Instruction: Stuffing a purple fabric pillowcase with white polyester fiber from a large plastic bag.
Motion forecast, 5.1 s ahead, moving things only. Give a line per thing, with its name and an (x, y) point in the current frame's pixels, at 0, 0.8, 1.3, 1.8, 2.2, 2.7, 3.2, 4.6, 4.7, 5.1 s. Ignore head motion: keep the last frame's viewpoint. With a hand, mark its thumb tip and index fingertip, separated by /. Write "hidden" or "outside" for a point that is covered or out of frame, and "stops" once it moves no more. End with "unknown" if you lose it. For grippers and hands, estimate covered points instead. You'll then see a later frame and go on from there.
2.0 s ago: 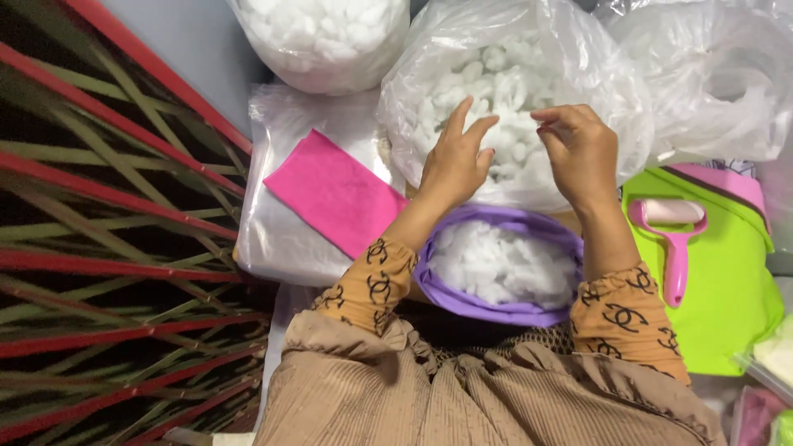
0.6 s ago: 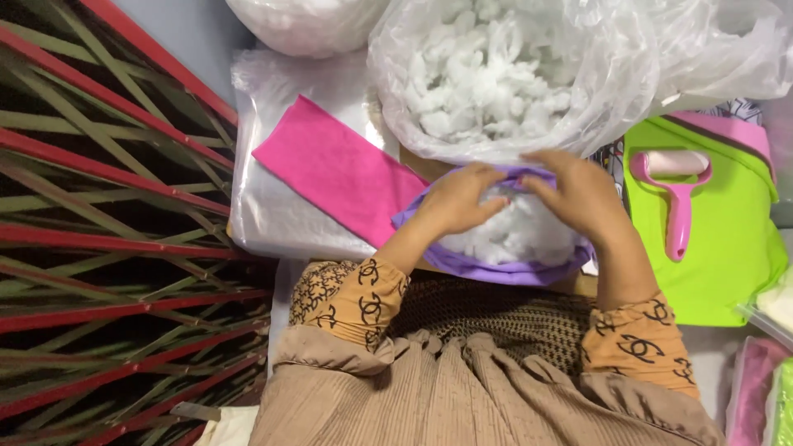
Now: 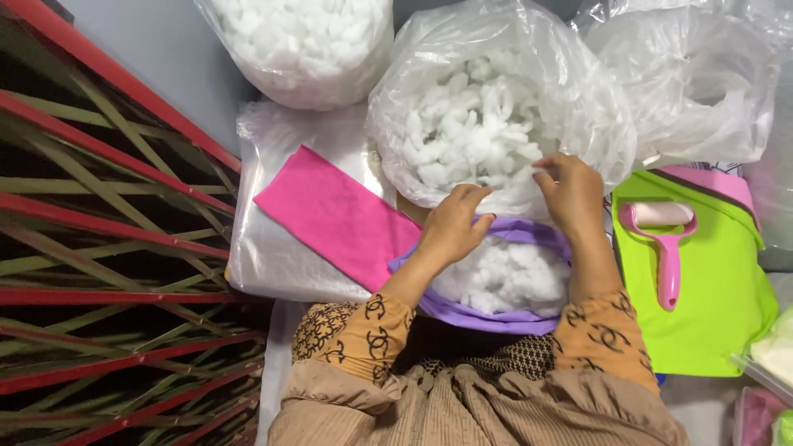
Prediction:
handful of white polyester fiber: hidden hidden hidden hidden hidden (486, 168) (509, 183) (492, 255) (498, 254) (494, 265)
left hand: (491, 218)/(491, 190) (477, 261)/(484, 253) (460, 239)/(467, 232) (481, 283)/(479, 240) (475, 163)/(465, 119) (458, 185)/(459, 164) (498, 202)/(478, 154) (464, 242)/(474, 223) (459, 245)/(468, 219) (472, 258)/(490, 244)
right hand: (537, 175)/(537, 167) (517, 265)/(513, 257) (546, 273)/(541, 262) (493, 284)/(493, 244) (588, 168)/(605, 144) (507, 167)/(505, 161) (542, 197)/(536, 190) (525, 269)/(526, 265) (539, 262)/(538, 267) (511, 275)/(502, 263)

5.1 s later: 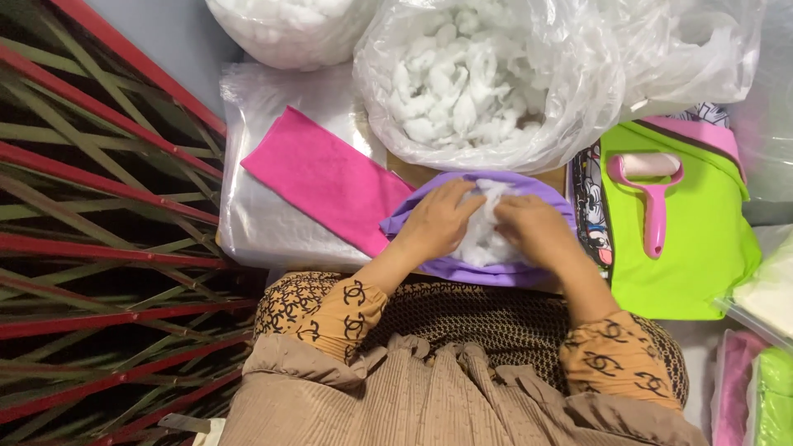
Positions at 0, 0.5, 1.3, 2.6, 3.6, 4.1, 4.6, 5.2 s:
handful of white polyester fiber: hidden hidden hidden hidden hidden (496, 117) (496, 177) (495, 214)
left hand: (464, 214)/(482, 198) (465, 206)/(474, 198) (478, 246)/(475, 208) (454, 240)/(460, 205) (475, 145)/(481, 125) (482, 130)/(482, 99) (495, 205)/(471, 153) (450, 213)/(466, 192)
right hand: (502, 230)/(494, 219) (528, 229)/(521, 209) (487, 239)/(480, 209) (495, 243)/(492, 206) (494, 133)/(493, 108) (511, 110)/(505, 97) (503, 174)/(511, 161) (542, 208)/(532, 196)

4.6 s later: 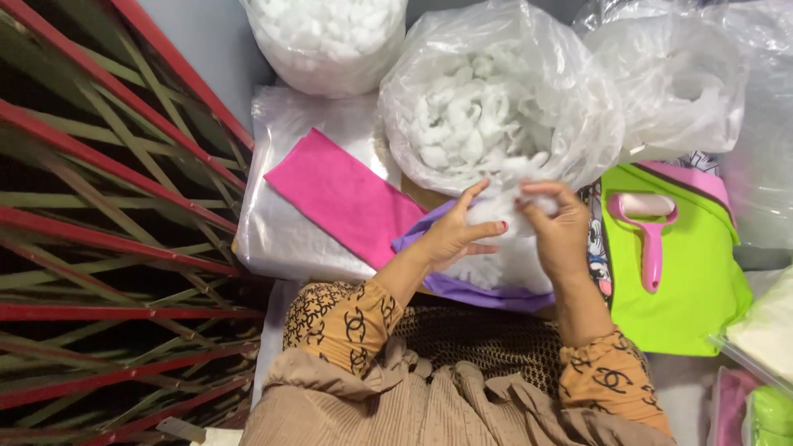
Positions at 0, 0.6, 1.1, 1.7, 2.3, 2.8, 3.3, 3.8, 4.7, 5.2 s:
handful of white polyester fiber: (508, 201) (504, 237) (489, 237) (493, 240) (502, 240) hidden hidden hidden hidden hidden
left hand: (507, 226)/(485, 178) (461, 233)/(476, 215) (465, 241)/(478, 221) (454, 236)/(463, 217) (459, 236)/(465, 222) (483, 252)/(505, 231) (463, 253)/(484, 223) (474, 251)/(480, 221) (481, 253)/(484, 223) (517, 255)/(525, 216)
right hand: (515, 199)/(522, 187) (549, 232)/(540, 221) (488, 260)/(494, 210) (532, 251)/(528, 235) (528, 239)/(528, 230) (487, 276)/(494, 234) (504, 269)/(498, 229) (483, 249)/(483, 218) (483, 257)/(483, 228) (541, 241)/(534, 216)

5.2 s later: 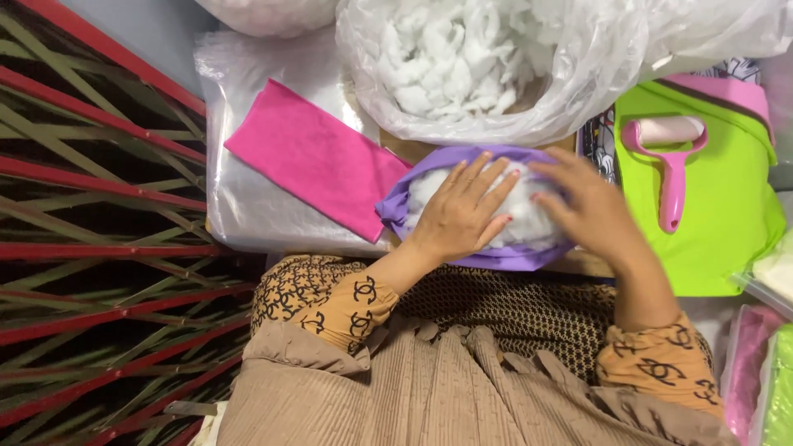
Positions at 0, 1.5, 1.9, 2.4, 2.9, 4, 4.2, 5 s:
purple fabric pillowcase: (483, 207) (494, 202) (495, 212) (499, 205) (466, 212) (491, 210) (487, 207) (491, 200)
left hand: (511, 218)/(519, 173) (443, 199)/(453, 177) (406, 200)/(420, 167) (424, 207)/(422, 199) (411, 177)/(407, 185) (461, 235)/(471, 209) (441, 205)/(457, 183) (467, 197)/(472, 163)
right hand: (539, 199)/(531, 169) (456, 214)/(459, 169) (467, 232)/(468, 186) (447, 213)/(440, 196) (507, 191)/(510, 154) (475, 204)/(472, 181) (500, 197)/(498, 181) (512, 176)/(514, 152)

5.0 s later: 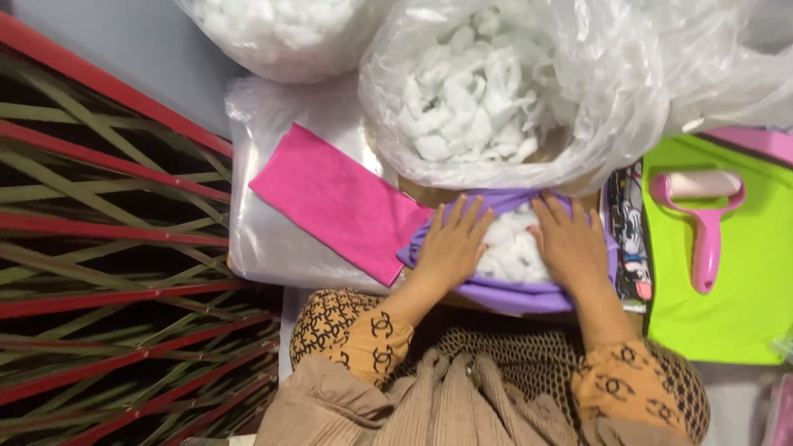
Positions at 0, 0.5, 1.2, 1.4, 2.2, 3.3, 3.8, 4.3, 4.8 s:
purple fabric pillowcase: (511, 250) (509, 256) (517, 264) (516, 263) (538, 268) (527, 261) (522, 246) (514, 256) (508, 254)
left hand: (485, 247)/(490, 212) (486, 235)/(488, 202) (436, 233)/(432, 240) (442, 232)/(435, 239) (463, 246)/(462, 217) (452, 252)/(451, 232) (408, 236)/(410, 215) (427, 257)/(428, 232) (506, 259)/(505, 218)
right hand: (533, 226)/(535, 201) (504, 250)/(513, 206) (483, 266)/(485, 257) (584, 240)/(597, 221) (599, 284)/(607, 229) (622, 252)/(643, 238) (637, 257)/(645, 214) (594, 259)/(607, 224) (507, 246)/(511, 211)

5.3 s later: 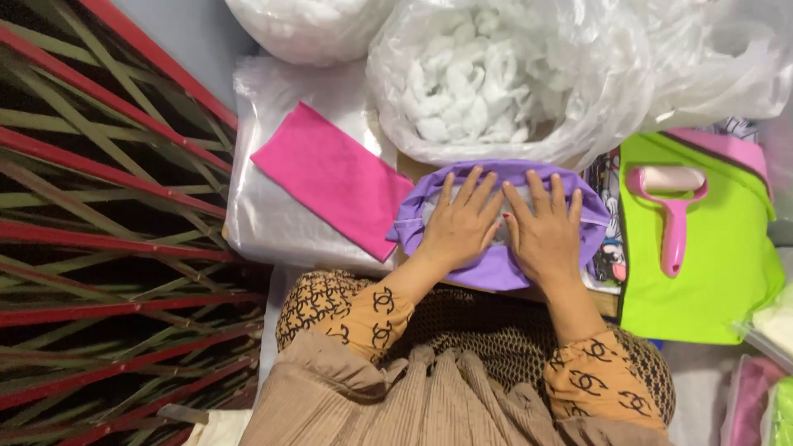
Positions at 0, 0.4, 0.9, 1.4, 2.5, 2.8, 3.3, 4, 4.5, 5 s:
handful of white polyester fiber: hidden hidden hidden (478, 106) (531, 210) (538, 208) (498, 227) (493, 213) hidden hidden
left hand: (500, 225)/(502, 193) (503, 226)/(498, 200) (486, 140)/(479, 113) (464, 131)/(462, 104) (520, 214)/(526, 190) (486, 215)/(495, 200) (453, 218)/(458, 209) (481, 202)/(484, 193) (474, 218)/(477, 207) (474, 221)/(489, 194)
right hand: (506, 213)/(506, 184) (505, 228)/(502, 198) (506, 148)/(506, 127) (477, 131)/(486, 95) (543, 205)/(524, 166) (532, 220)/(522, 193) (505, 256)/(501, 222) (503, 227)/(515, 198) (511, 219)/(510, 212) (490, 226)/(492, 187)

